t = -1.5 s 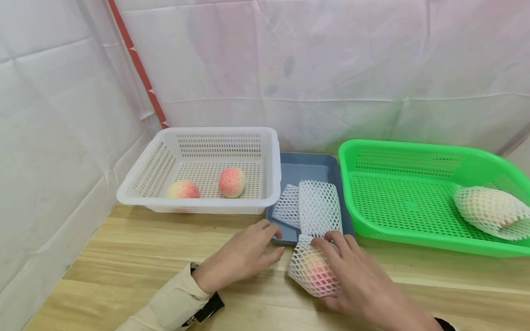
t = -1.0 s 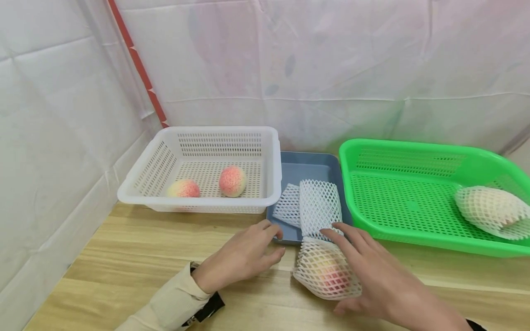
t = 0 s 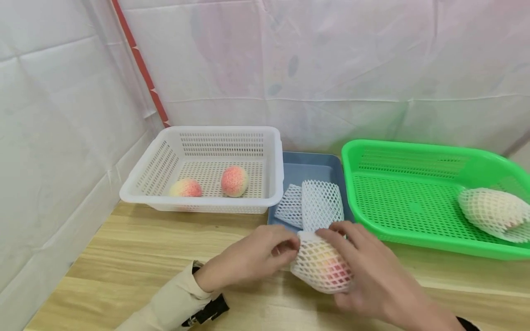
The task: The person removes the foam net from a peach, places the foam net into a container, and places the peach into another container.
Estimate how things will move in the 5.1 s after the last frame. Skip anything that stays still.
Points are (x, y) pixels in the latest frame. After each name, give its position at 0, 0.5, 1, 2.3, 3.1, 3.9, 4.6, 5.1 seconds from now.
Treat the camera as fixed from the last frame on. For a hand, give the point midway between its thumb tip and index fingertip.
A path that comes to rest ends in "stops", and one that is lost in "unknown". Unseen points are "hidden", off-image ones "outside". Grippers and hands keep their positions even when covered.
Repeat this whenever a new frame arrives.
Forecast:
yellow peach with pink crease: (326, 264) (322, 219) (318, 217) (296, 200) (287, 197) (282, 198) (276, 189) (261, 177)
white foam net: (321, 262) (319, 218) (315, 217) (307, 202) (310, 194) (315, 194) (317, 190) (308, 197)
left hand: (306, 255) (308, 222) (311, 218) (296, 206) (294, 201) (287, 203) (283, 194) (270, 180)
right hand: (336, 264) (330, 219) (327, 217) (335, 205) (351, 197) (350, 198) (355, 194) (344, 201)

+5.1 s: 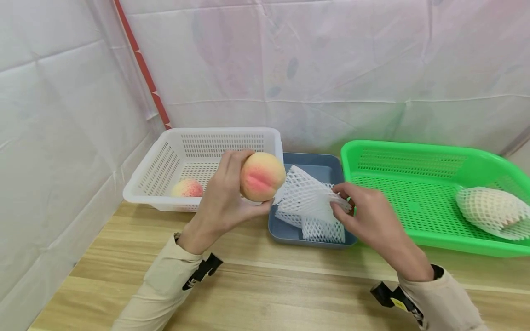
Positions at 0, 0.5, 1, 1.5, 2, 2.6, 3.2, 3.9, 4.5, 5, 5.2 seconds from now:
yellow peach with pink crease: (263, 177) (263, 177) (262, 176) (259, 175) (260, 174) (257, 173) (256, 173) (252, 174) (251, 175) (256, 185) (256, 184)
white foam net: (308, 196) (302, 205) (297, 211) (296, 212) (294, 203) (306, 211) stops
left hand: (271, 179) (271, 180) (270, 178) (269, 177) (269, 175) (265, 175) (263, 174) (259, 176) (259, 177) (265, 183) (265, 182)
right hand: (343, 200) (329, 218) (320, 228) (320, 227) (311, 196) (287, 195) (286, 192) stops

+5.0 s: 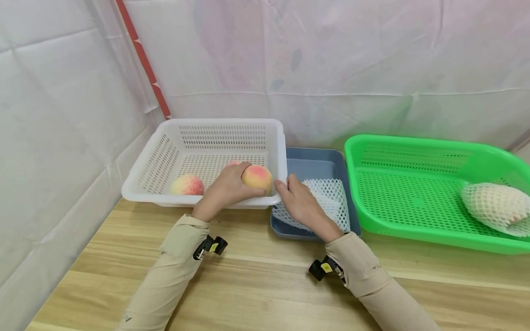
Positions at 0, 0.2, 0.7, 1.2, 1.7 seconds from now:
right hand: (289, 186) (288, 184) (287, 180) (290, 183) (296, 176)

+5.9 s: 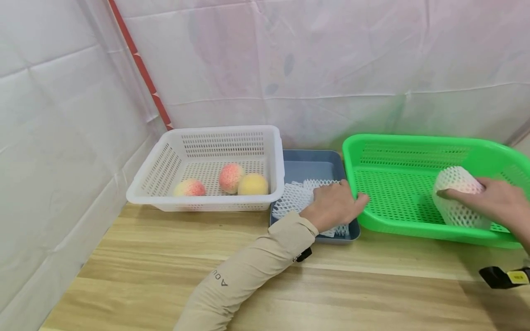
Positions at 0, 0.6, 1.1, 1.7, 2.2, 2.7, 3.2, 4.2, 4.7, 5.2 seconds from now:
pink-topped peach: (458, 191) (465, 178) (384, 218) (331, 269) (336, 273) (337, 274) (337, 274) (335, 266) stops
white foam net: (460, 198) (463, 184) (380, 216) (326, 270) (333, 274) (341, 277) (336, 274) (330, 265) stops
left hand: (365, 199) (364, 191) (327, 207) (289, 238) (290, 239) (289, 237) (292, 244) (308, 265) (314, 258) (324, 273)
right hand: (476, 191) (477, 171) (388, 214) (329, 275) (331, 264) (348, 246) (342, 276) (340, 271) stops

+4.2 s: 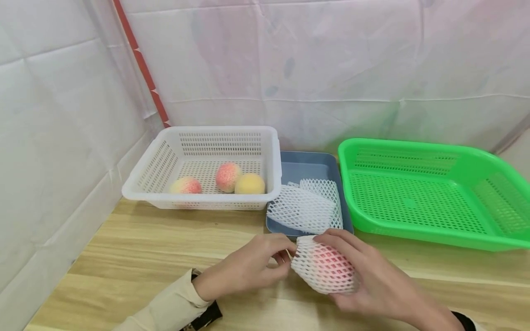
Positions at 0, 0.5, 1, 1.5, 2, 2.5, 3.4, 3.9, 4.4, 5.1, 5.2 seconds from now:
pink-topped peach: (329, 266) (328, 268) (328, 266) (315, 265) (302, 252) (291, 242) (266, 210) stops
white foam net: (324, 265) (325, 267) (324, 267) (318, 269) (319, 259) (324, 247) (328, 207) (325, 203) (321, 191) (305, 189) (312, 195)
left hand: (302, 265) (308, 258) (318, 273) (316, 280) (311, 267) (305, 252) (278, 216) stops
right hand: (333, 272) (332, 272) (331, 271) (327, 269) (334, 259) (347, 250) (356, 219) (350, 212) (349, 201) (326, 192) (313, 201)

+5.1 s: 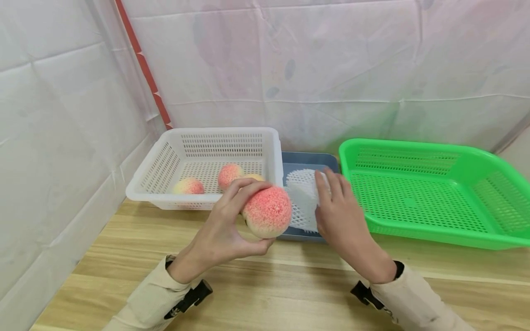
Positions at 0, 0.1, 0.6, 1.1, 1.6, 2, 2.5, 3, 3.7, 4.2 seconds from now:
pink-topped peach: (268, 212) (268, 212) (268, 212) (267, 211) (266, 211) (263, 208) (261, 203) (257, 197) (246, 188) hidden
white foam net: (306, 188) (313, 195) (315, 198) (316, 197) (316, 197) (312, 202) stops
right hand: (327, 192) (315, 201) (306, 211) (305, 213) (306, 210) (308, 200) (305, 195) (298, 192) (297, 192) unknown

